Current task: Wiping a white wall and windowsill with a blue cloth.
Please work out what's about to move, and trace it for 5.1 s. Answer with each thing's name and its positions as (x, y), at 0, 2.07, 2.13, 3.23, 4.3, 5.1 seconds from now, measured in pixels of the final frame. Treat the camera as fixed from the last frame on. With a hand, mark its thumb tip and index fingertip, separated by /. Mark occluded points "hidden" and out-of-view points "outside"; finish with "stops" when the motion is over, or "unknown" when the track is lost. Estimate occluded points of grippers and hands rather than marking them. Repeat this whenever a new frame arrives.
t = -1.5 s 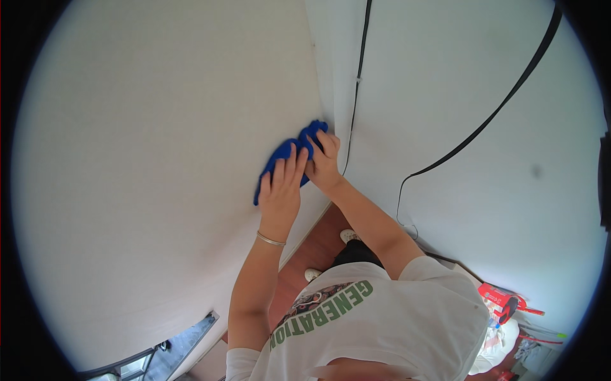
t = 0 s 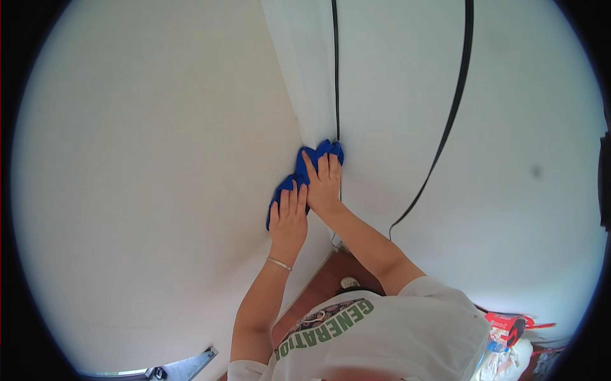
blue cloth: (304, 170) (235, 274) (244, 277) (240, 283) (234, 305) (251, 270)
left hand: (299, 208)/(300, 188) (223, 289)/(200, 302) (240, 289)/(219, 296) (238, 285)/(229, 302) (236, 302)/(218, 317) (258, 268)/(234, 278)
right hand: (303, 176)/(302, 156) (232, 281)/(218, 281) (246, 281)/(233, 285) (260, 276)/(247, 280) (247, 303)/(237, 297) (258, 267)/(253, 255)

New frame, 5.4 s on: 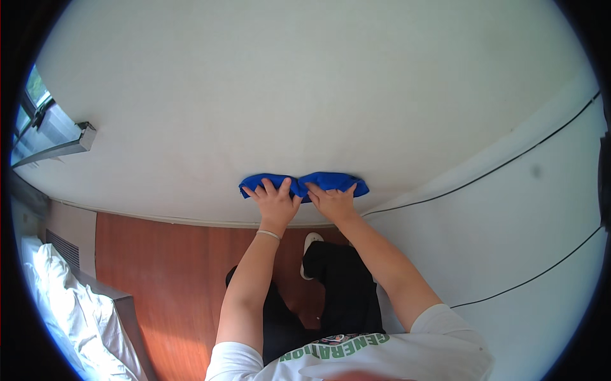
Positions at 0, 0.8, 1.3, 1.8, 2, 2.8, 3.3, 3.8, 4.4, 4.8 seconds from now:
blue cloth: (303, 186) (377, 181) (363, 142) (291, 193) (276, 172) (182, 162) (160, 187) (119, 162) (180, 207) (140, 185)
left hand: (299, 189)/(287, 169) (371, 189)/(379, 176) (357, 157)/(341, 125) (282, 194)/(263, 183) (270, 171)/(231, 163) (180, 163)/(150, 155) (149, 184)/(134, 186) (116, 152)/(91, 158) (172, 203)/(159, 206) (146, 180)/(128, 180)
right hand: (313, 188)/(310, 179) (380, 182)/(399, 174) (361, 154)/(391, 131) (302, 203)/(294, 191) (288, 187)/(289, 169) (197, 181)/(193, 158) (175, 194)/(161, 185) (132, 176)/(127, 157) (189, 218)/(179, 209) (150, 205)/(141, 192)

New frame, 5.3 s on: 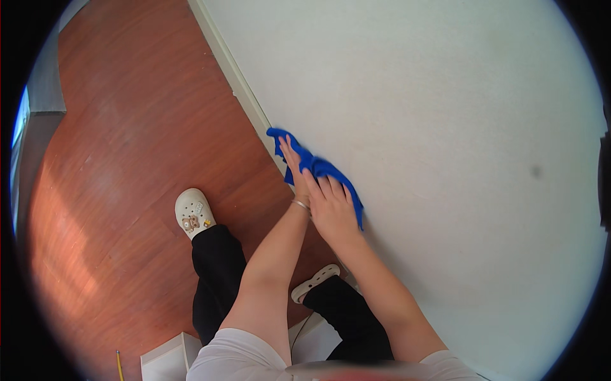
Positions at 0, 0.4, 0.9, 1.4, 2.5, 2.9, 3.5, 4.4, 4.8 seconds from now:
blue cloth: (315, 167) (314, 92) (340, 209) (455, 243) (411, 290) (462, 337) (394, 288) (429, 311) (497, 323)
left hand: (314, 149)/(289, 132) (321, 90)/(286, 53) (355, 186)/(322, 161) (455, 243)/(451, 208) (405, 295)/(425, 284) (452, 332)/(472, 338) (390, 292)/(395, 289) (426, 312)/(440, 308) (493, 320)/(524, 322)
right hand: (315, 196)/(309, 170) (307, 147)/(314, 106) (334, 233)/(335, 210) (436, 272)/(466, 258) (402, 300)/(410, 293) (457, 339)/(456, 347) (392, 288)/(395, 287) (423, 309)/(434, 308) (485, 320)/(501, 318)

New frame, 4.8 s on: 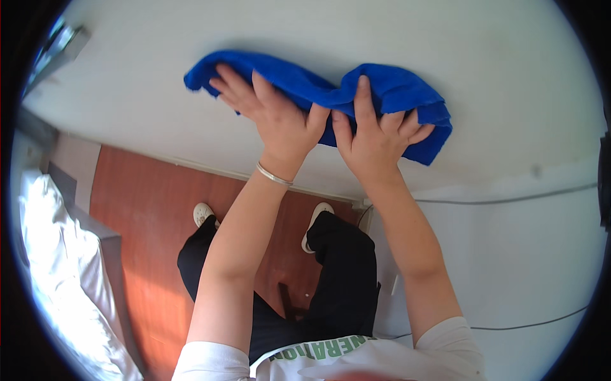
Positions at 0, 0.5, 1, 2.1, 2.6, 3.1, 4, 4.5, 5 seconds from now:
blue cloth: (327, 97) (303, 165) (204, 104) (209, 131) (230, 152) (348, 143) (388, 133) (477, 233) (530, 173)
left hand: (336, 100)/(256, 66) (301, 164)/(278, 153) (217, 109)/(179, 114) (212, 125)/(186, 130) (235, 150)/(220, 160) (341, 155)/(338, 160) (387, 137)/(355, 88) (447, 245)/(483, 238) (508, 183)/(532, 170)
right hand: (338, 112)/(347, 85) (316, 178)/(302, 166) (231, 144)/(224, 122) (220, 153)/(208, 131) (233, 174)/(221, 163) (341, 171)/(336, 154) (388, 146)/(410, 126) (461, 243)/(495, 235) (508, 187)/(541, 183)

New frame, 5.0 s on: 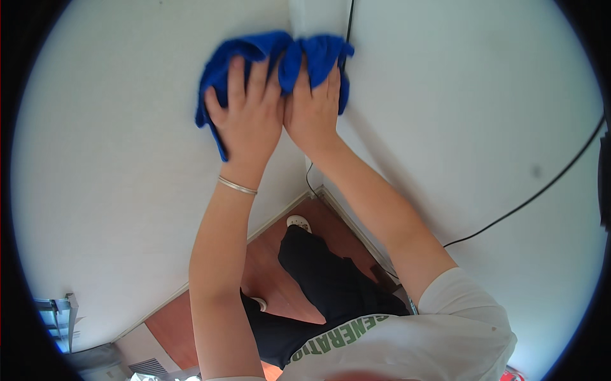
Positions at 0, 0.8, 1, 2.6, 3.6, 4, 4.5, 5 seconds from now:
blue cloth: (282, 62) (299, 170) (281, 184) (380, 238) (478, 97) (425, 164) (427, 116) (404, 151)
left hand: (277, 89)/(275, 61) (289, 185)/(294, 175) (276, 194)/(273, 186) (330, 247)/(330, 240) (483, 102)/(462, 44) (428, 162)/(407, 123) (445, 124)/(397, 71) (413, 154)/(383, 118)
right hand: (288, 88)/(294, 55) (305, 184)/(309, 168) (295, 197)/(298, 182) (419, 241)/(417, 234) (464, 140)/(483, 121) (427, 193)/(435, 181) (425, 163)/(441, 139) (405, 198)/(419, 180)

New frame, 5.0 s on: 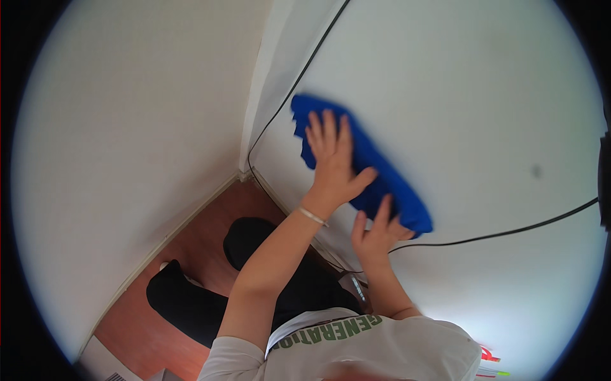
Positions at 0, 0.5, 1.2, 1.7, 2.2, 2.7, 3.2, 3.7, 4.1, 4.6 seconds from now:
blue cloth: (365, 162) (317, 157) (386, 192) (346, 227) (315, 167) (312, 188) (472, 163) (338, 230) (507, 266) (381, 255)
left hand: (376, 168)/(344, 117) (326, 150)/(295, 118) (390, 203)/(359, 162) (359, 222)/(325, 201) (306, 148)/(280, 131) (316, 181)/(291, 168) (464, 183)/(463, 130) (339, 234)/(323, 214) (485, 275)/(504, 248) (378, 259)/(379, 239)
right hand: (357, 215)/(377, 197) (311, 192)/(324, 174) (376, 244)/(398, 226) (347, 253)/(358, 239) (308, 197)/(320, 178) (305, 216)/(312, 197) (452, 211)/(489, 195) (349, 275)/(351, 261) (496, 286)/(526, 281) (374, 263)/(381, 257)

